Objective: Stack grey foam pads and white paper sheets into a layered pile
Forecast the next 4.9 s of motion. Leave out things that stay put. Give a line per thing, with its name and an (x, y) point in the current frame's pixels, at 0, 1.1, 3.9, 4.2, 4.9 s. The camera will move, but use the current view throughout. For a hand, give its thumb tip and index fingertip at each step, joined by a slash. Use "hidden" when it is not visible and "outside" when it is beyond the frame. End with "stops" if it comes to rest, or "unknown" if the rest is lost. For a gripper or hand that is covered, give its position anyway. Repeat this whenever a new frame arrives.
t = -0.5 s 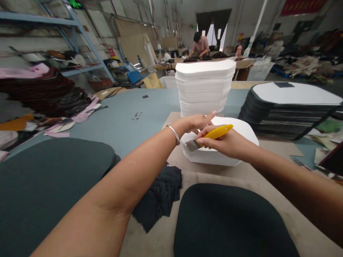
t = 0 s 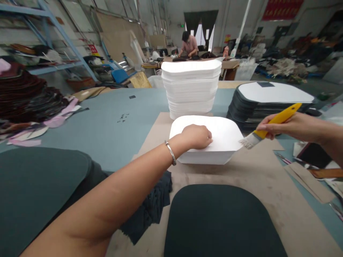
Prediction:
yellow-handled glue brush: (270, 126) outside (303, 172) (341, 178) (291, 227)
white oval paper sheet: (214, 133) (224, 134) (248, 102) (267, 251) (227, 239)
left hand: (211, 140)/(209, 142) (249, 149)/(239, 139) unknown
right hand: (257, 122)/(262, 131) outside/(326, 151) (257, 166)/(252, 159) (300, 181)/(311, 171) (272, 234)/(276, 231)

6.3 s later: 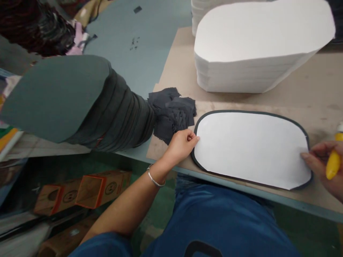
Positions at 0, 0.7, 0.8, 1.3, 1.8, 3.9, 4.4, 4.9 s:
yellow-handled glue brush: (335, 153) (333, 147) (334, 147) (322, 147) (287, 133) hidden (231, 130) (280, 140)
white oval paper sheet: (250, 149) (242, 144) (242, 146) (241, 146) (245, 148) stops
small black fabric patch: hidden hidden hidden hidden hidden hidden (191, 134) (239, 142)
left hand: (199, 137)/(195, 143) (201, 137)/(194, 142) (201, 137)/(195, 141) (213, 133)/(206, 128) (242, 147)/(244, 128) (159, 135)/(163, 135) (185, 140)/(189, 146) (230, 140)/(228, 130)
right hand: (302, 156)/(316, 151) (303, 153)/(312, 151) (304, 152)/(310, 150) (297, 151)/(296, 149) (269, 140)/(270, 135) unknown

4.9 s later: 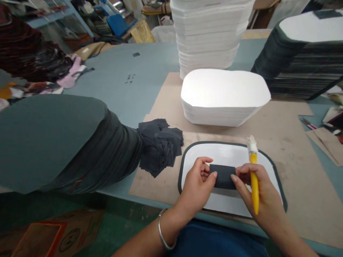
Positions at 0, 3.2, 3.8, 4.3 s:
yellow-handled glue brush: (254, 175) (306, 189) (294, 179) (301, 177)
dark grey oval foam pad: (46, 139) (236, 197) (231, 179) (230, 176)
small black fabric patch: (222, 176) (228, 149) hidden hidden
left hand: (215, 173)/(213, 162) (182, 177)/(186, 177) (187, 165)/(180, 173) (184, 164)/(179, 164)
right hand: (235, 176)/(240, 172) (284, 190)/(291, 186) (276, 183)/(280, 181) (276, 182)/(285, 181)

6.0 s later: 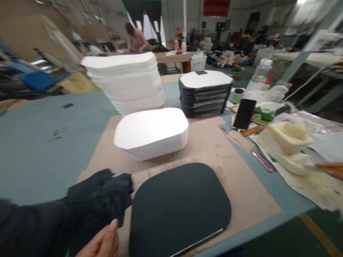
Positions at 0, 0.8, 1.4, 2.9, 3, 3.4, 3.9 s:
yellow-handled glue brush: hidden hidden (111, 111) (182, 116) (179, 116) (150, 126) (188, 95)

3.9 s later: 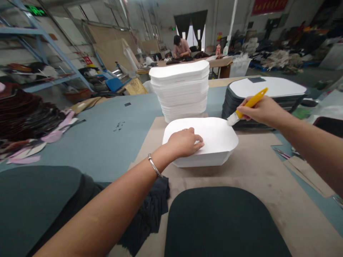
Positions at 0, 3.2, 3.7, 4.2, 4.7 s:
yellow-handled glue brush: (248, 106) (266, 155) (303, 164) (318, 230) (306, 238)
white oval paper sheet: (202, 134) (221, 83) (226, 129) (232, 235) (230, 244)
right hand: (240, 112)/(242, 114) (234, 156)/(234, 145) (272, 171)/(282, 156) (290, 237)/(297, 230) (281, 246)/(289, 241)

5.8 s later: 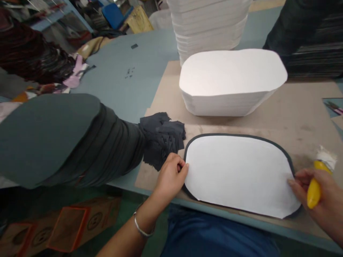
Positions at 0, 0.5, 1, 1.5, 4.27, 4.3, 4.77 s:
yellow-handled glue brush: (318, 178) (320, 177) (321, 175) (311, 173) (247, 172) (243, 173) (269, 168)
white oval paper sheet: (240, 175) (239, 174) (237, 173) (236, 173) (232, 173) stops
small black fabric patch: hidden hidden hidden hidden (155, 162) (165, 162) (228, 168)
left hand: (186, 163)/(185, 168) (188, 163)/(186, 168) (188, 161)/(184, 166) (193, 152)/(186, 146) (153, 165)/(158, 169) (157, 166)/(162, 171) (217, 164)/(214, 155)
right hand: (289, 181)/(300, 179) (291, 182)/(306, 177) (292, 175)/(299, 174) (286, 175)/(288, 174) (222, 182)/(223, 168) (222, 182)/(223, 168) (241, 171)/(249, 167)

